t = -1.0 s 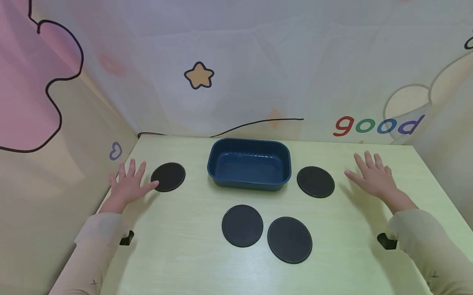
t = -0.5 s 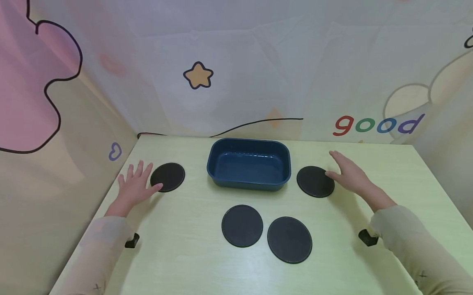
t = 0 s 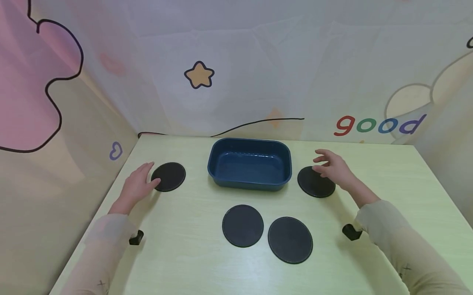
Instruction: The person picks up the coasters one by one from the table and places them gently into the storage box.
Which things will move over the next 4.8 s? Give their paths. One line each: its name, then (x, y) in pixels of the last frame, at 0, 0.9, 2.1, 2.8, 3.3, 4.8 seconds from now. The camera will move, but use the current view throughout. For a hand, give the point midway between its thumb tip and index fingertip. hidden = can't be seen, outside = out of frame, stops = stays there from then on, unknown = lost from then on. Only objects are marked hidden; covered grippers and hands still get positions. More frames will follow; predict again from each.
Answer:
round black coaster: (169, 177) (169, 177) (169, 177) (170, 177) (172, 178) (179, 164)
left hand: (164, 169) (157, 170) (163, 174) (164, 174) (169, 174) (172, 159)
right hand: (311, 158) (294, 158) (289, 159) stops

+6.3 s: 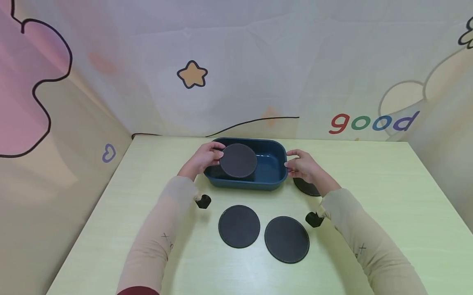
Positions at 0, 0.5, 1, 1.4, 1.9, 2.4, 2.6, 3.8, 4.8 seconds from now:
round black coaster: (238, 161) (248, 164) (250, 168) stops
left hand: (228, 151) (240, 154) (241, 156) (238, 155) (223, 147) (213, 145) (211, 147) (212, 152) (212, 152)
right hand: (284, 158) (284, 158) (284, 158) (284, 158) (284, 158) (289, 158) (292, 158) (314, 165) (315, 171)

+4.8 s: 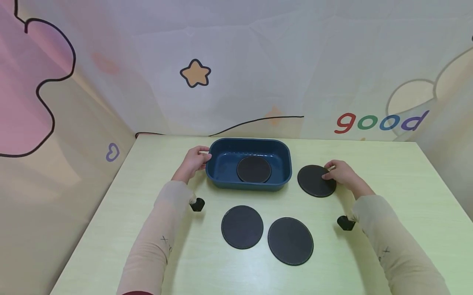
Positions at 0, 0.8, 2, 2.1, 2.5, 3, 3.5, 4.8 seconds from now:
round black coaster: (317, 181) (315, 182) (316, 180) (316, 179) (315, 179) (293, 169) (274, 162) (253, 165)
right hand: (320, 171) (320, 174) (326, 167) (327, 167) (323, 164) (304, 157) (288, 154) (266, 156)

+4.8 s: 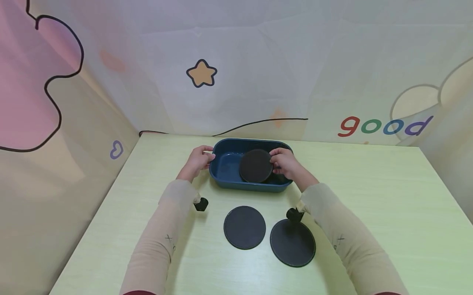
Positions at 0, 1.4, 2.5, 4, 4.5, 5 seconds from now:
right hand: (270, 157) (272, 158) (283, 196) (287, 218) (290, 215) (293, 211)

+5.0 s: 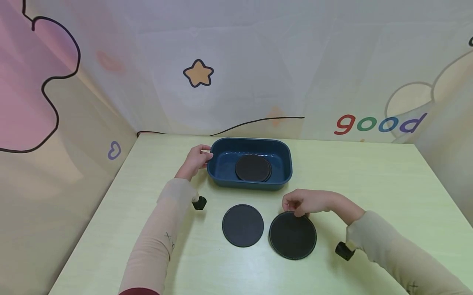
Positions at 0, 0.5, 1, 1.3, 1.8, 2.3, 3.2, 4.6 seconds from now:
round black coaster: (293, 235) (276, 201) (262, 170) (255, 162) (254, 161) (254, 163) stops
right hand: (291, 208) (285, 180) (278, 160) (272, 155) (270, 155) (268, 157) (271, 157) (262, 173)

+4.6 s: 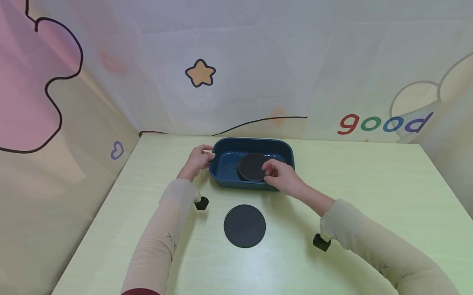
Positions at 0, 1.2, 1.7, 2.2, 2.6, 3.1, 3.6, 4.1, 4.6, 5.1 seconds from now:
round black coaster: (245, 225) (245, 225) (245, 225) (245, 225) (245, 225) (245, 226) (247, 227) (247, 226) (247, 209) (248, 178)
right hand: (264, 173) (257, 206) (256, 206) (257, 209) (257, 208) (257, 208) (259, 208) (260, 205) (261, 190) (266, 168)

